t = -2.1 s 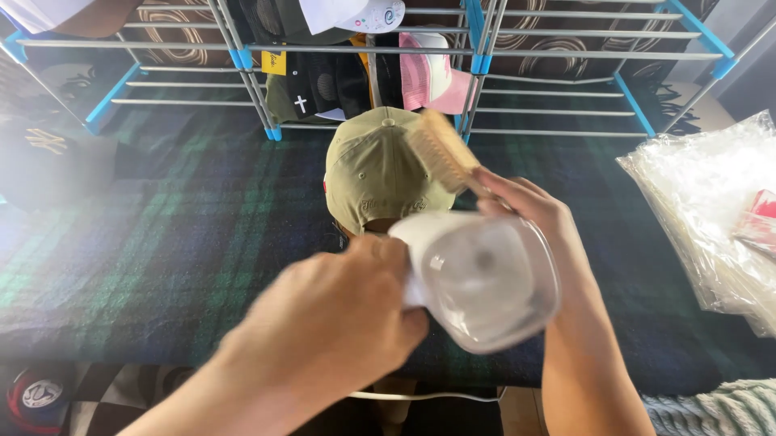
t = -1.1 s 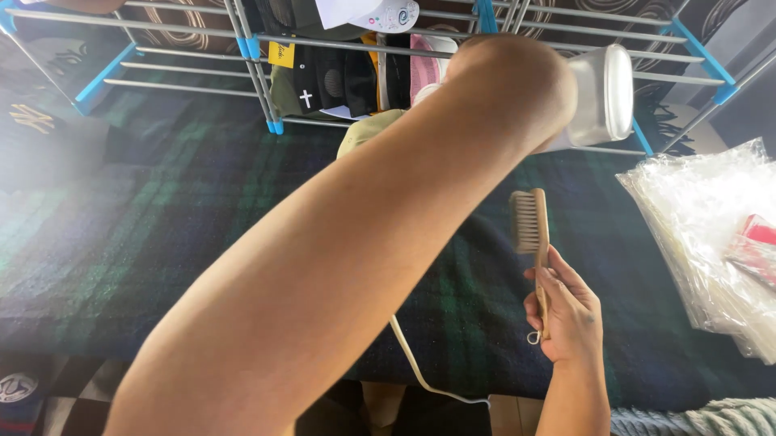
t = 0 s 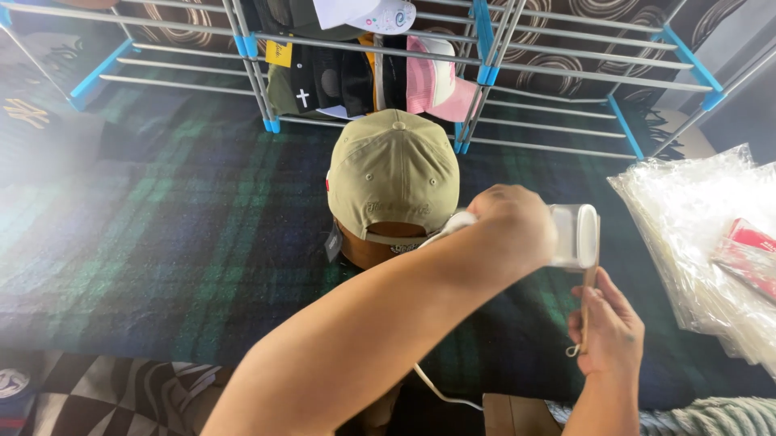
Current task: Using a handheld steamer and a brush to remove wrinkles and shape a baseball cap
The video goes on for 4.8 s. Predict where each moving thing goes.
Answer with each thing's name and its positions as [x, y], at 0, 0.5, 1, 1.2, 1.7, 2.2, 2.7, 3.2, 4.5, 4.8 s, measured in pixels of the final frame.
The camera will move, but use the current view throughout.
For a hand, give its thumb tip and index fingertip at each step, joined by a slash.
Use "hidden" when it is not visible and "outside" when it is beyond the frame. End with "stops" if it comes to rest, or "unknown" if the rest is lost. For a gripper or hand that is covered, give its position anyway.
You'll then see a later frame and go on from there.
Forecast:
white handheld steamer: [552, 236] [497, 53] [568, 96] [583, 105] [575, 203] [474, 132] [466, 293] [542, 267] [459, 163] [450, 271]
wooden brush: [588, 297] [474, 155] [507, 217] [550, 246] [613, 283] [603, 238] [561, 256] hidden hidden [504, 218]
left hand: [524, 252]/[520, 236] [468, 78]/[413, 87] unknown
right hand: [587, 287]/[596, 272] [481, 167]/[482, 144] [519, 228]/[517, 213] [558, 259]/[557, 243] [613, 298]/[623, 282] [610, 252]/[611, 243] [577, 261]/[578, 289] [506, 310]/[488, 287] [450, 223]/[474, 212] [462, 279]/[477, 257]

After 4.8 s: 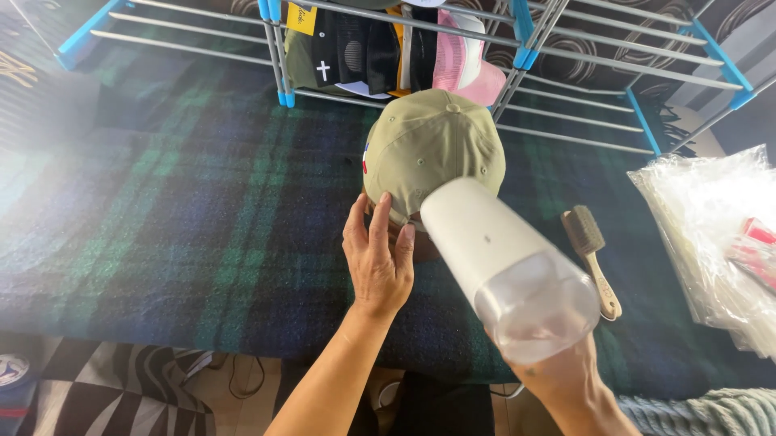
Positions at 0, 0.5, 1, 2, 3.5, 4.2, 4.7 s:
white handheld steamer: [503, 266] [567, 125] [560, 268] [560, 118] [590, 136] [606, 134] [523, 154]
left hand: [410, 229]/[385, 197] [407, 231]/[388, 201] [406, 233]/[385, 201] [410, 235]/[387, 201] [412, 236]/[387, 201] [407, 236]/[388, 203] [393, 238]/[380, 205]
right hand: [519, 275]/[531, 253] [552, 184]/[560, 165] [547, 296]/[543, 285] [569, 133]/[552, 152] [588, 166]/[572, 178] [594, 189]/[594, 235] [511, 217]/[525, 205]

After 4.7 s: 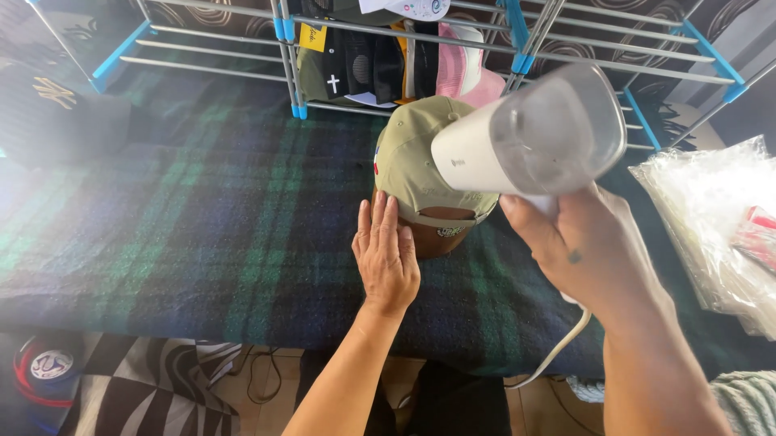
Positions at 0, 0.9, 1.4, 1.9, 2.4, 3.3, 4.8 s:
white handheld steamer: [521, 145] [335, 222] [378, 65] [401, 68] [371, 98] [497, 263] [538, 176]
left hand: [405, 232]/[392, 202] [390, 235]/[390, 211] [379, 110]/[378, 120] [392, 108]/[386, 114] [365, 155]/[364, 141] [492, 331]/[511, 305] [384, 129]/[372, 119]
right hand: [512, 202]/[526, 193] [391, 300]/[398, 248] [475, 76]/[447, 93] [468, 101]/[458, 117] [474, 122]/[477, 104] [521, 338]/[512, 302] [530, 226]/[546, 190]

